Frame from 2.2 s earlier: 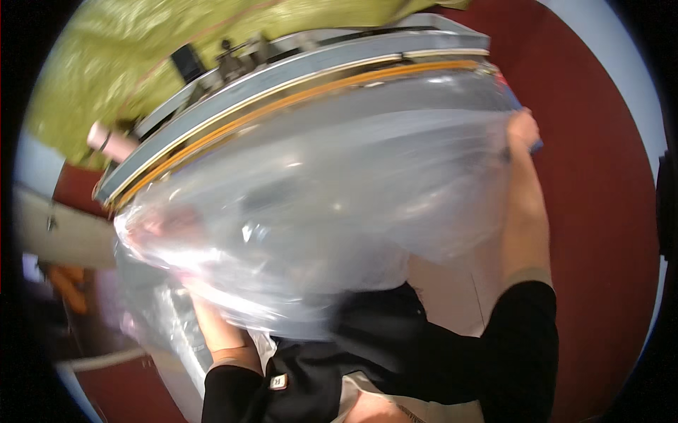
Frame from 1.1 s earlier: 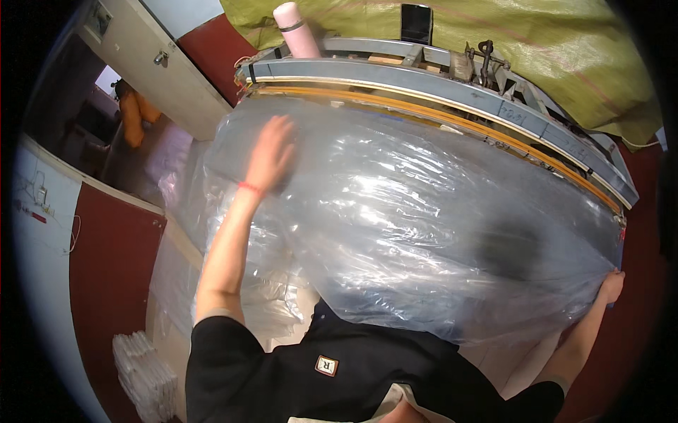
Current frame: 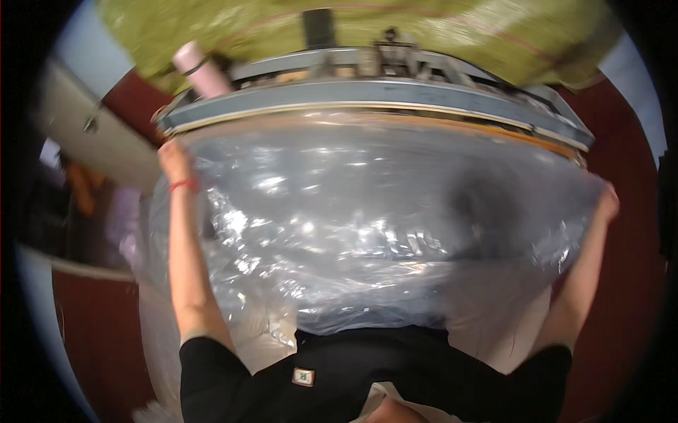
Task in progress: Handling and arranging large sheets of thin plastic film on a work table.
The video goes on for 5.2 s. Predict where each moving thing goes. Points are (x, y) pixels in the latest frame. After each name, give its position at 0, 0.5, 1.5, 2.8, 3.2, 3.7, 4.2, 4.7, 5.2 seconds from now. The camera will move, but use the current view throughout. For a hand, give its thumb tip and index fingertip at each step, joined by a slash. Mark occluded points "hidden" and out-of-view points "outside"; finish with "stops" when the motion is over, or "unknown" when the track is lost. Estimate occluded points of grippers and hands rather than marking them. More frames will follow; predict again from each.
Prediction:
large clear plastic film sheet: (376, 222) (402, 209) (390, 237) (335, 228) (351, 223) (335, 241) (321, 244) (334, 238) (434, 230)
left hand: (186, 140)/(188, 149) (178, 139)/(181, 145) (237, 159)/(242, 166) (238, 272)/(236, 266) (213, 221)/(202, 194) (202, 261)/(203, 256) (115, 175)/(106, 173) (168, 182)/(157, 170) (497, 263)/(502, 246)
right hand: (613, 187)/(610, 185) (572, 149)/(572, 154) (619, 221)/(625, 225) (581, 175)/(578, 171) (591, 191)/(590, 193) (593, 195)/(591, 195) (589, 192)/(588, 191) (587, 195)/(588, 197) (585, 193)/(585, 199)

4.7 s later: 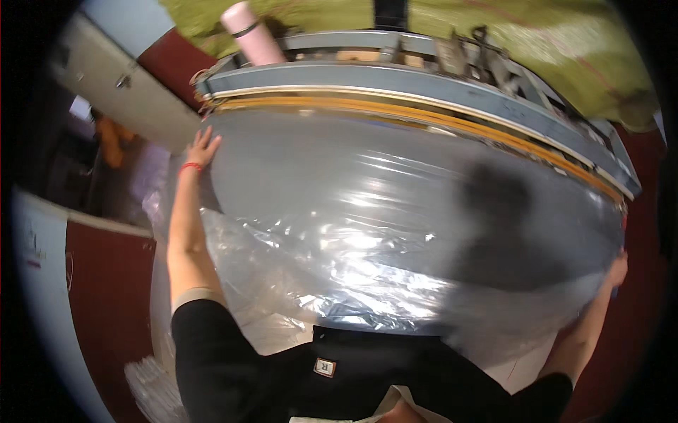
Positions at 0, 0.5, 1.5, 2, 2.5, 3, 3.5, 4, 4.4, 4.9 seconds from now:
large clear plastic film sheet: (387, 233) (477, 244) (399, 299) (392, 278) (399, 243) (404, 236) (407, 250) (441, 240) (445, 230) (436, 237)
left hand: (219, 141)/(208, 128) (539, 297)/(545, 281) (267, 284)/(270, 267) (108, 185)/(108, 180) (253, 199)/(252, 170) (315, 187)/(314, 155) (317, 146)/(313, 141) (268, 113)/(269, 115) (268, 95)/(266, 101) (260, 103)/(263, 100)
right hand: (622, 248)/(622, 250) (621, 246)/(619, 252) (621, 242)/(620, 247) (622, 242)/(621, 246) (622, 243)/(621, 246) (623, 245)/(622, 249) (641, 273)/(637, 266) (628, 215)/(624, 213) (614, 192)/(613, 197) (627, 192)/(627, 194)

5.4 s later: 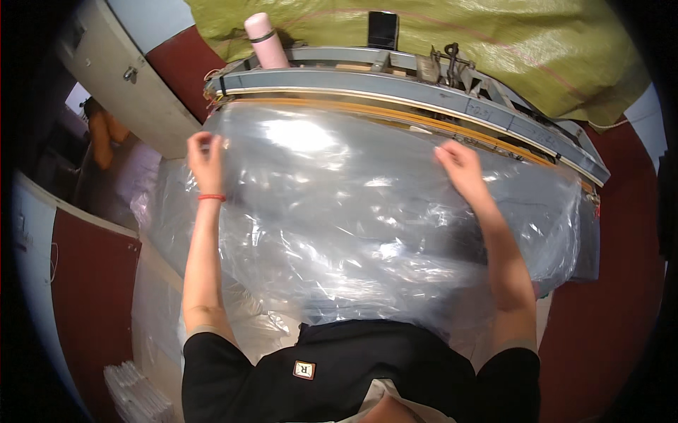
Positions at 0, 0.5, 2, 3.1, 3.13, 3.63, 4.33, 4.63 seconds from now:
large clear plastic film sheet: (371, 222) (398, 246) (397, 252) (403, 238) (404, 237) (415, 236) (418, 218) (417, 219)
left hand: (222, 143)/(215, 138) (300, 201)/(294, 171) (289, 284)/(299, 280) (311, 141)/(309, 137) (314, 137)/(311, 134) (334, 125)/(328, 119) (265, 101)/(266, 108) (254, 103)/(253, 106)
right hand: (439, 154)/(443, 156) (577, 226)/(579, 233) (579, 226)/(581, 232) (582, 238)/(583, 246) (582, 238)/(583, 246) (592, 248)/(589, 253) (565, 171)/(566, 176) (578, 174)/(579, 176)

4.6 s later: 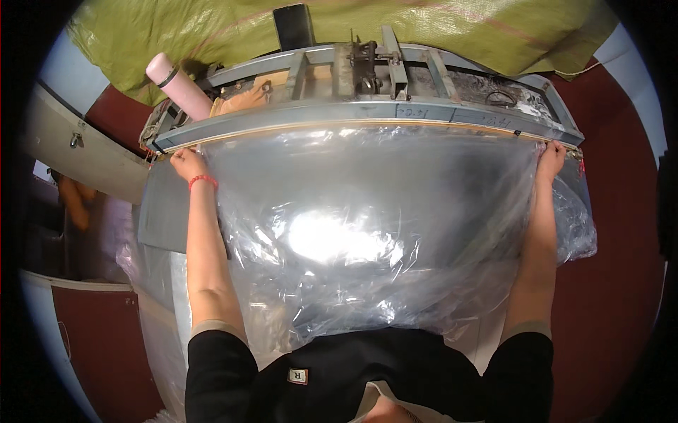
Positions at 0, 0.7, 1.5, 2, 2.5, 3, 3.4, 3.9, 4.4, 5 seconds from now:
large clear plastic film sheet: (371, 233) (373, 259) (341, 305) (371, 309) (327, 241) (357, 243) (407, 240) (424, 254) (408, 269) (347, 258)
left hand: (186, 146)/(187, 148) (237, 181)/(241, 182) (339, 299)/(342, 282) (276, 302)/(287, 300) (157, 201)/(139, 198) (169, 171)/(161, 159) (439, 296)/(457, 260) (468, 286)/(474, 271) (328, 295)/(342, 283) (81, 217)/(75, 199)
right hand: (551, 138)/(552, 140) (583, 227)/(588, 224) (304, 178)/(299, 180) (588, 147)/(581, 135) (580, 180)/(578, 182) (577, 202)/(579, 199) (570, 193)/(570, 200) (570, 192)/(569, 198) (565, 189)/(565, 190) (574, 192)/(573, 195)

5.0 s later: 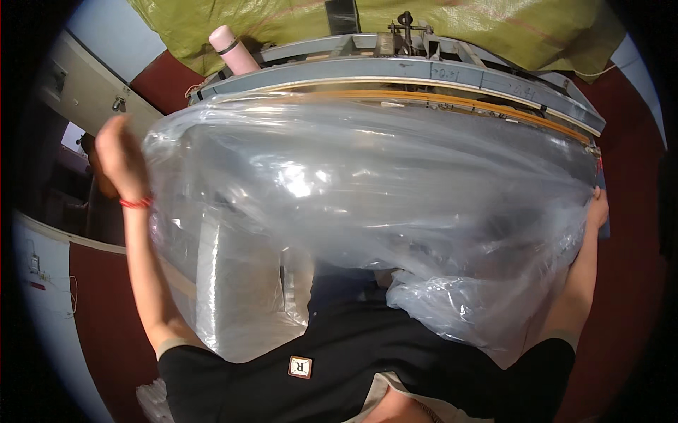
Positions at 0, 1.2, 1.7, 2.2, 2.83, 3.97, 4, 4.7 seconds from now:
large clear plastic film sheet: (381, 201) (397, 214) (418, 208) (405, 189) (384, 196) (405, 223) (403, 225) (394, 220)
left hand: (125, 135)/(124, 115) (310, 136)/(304, 132) (267, 99)/(270, 104) (249, 105)/(248, 110) (224, 122)/(221, 122) (246, 185)/(245, 168) (253, 201)/(251, 180) (237, 139)/(241, 139)
right hand: (598, 186)/(598, 191) (619, 209)/(613, 206) (600, 161)/(602, 165) (568, 130)/(570, 135) (486, 83)/(494, 77) (581, 181)/(585, 188) stops

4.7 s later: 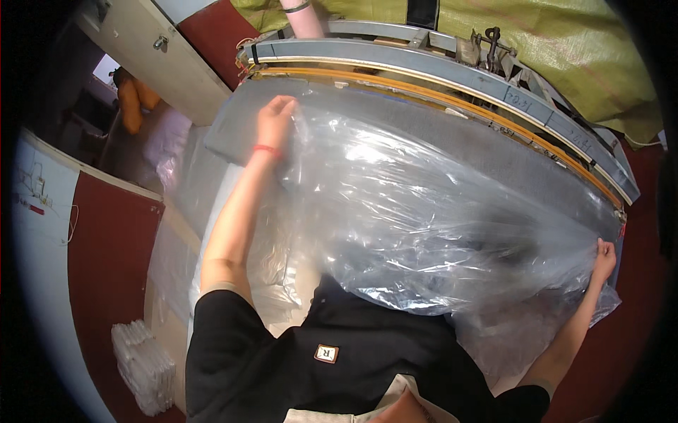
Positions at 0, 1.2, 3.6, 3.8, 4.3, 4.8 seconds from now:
large clear plastic film sheet: (429, 227) (426, 214) (469, 237) (481, 267) (490, 293) (492, 300)
left hand: (291, 103)/(295, 104) (283, 111)/(289, 106) (292, 185)/(292, 178) (420, 265)/(418, 252) (422, 269)/(443, 259) (263, 206)/(262, 199)
right hand: (602, 239)/(604, 249) (602, 242)/(604, 252) (560, 317)/(560, 310) (568, 333)/(567, 327) (570, 362)/(571, 358) (571, 330)/(571, 328)

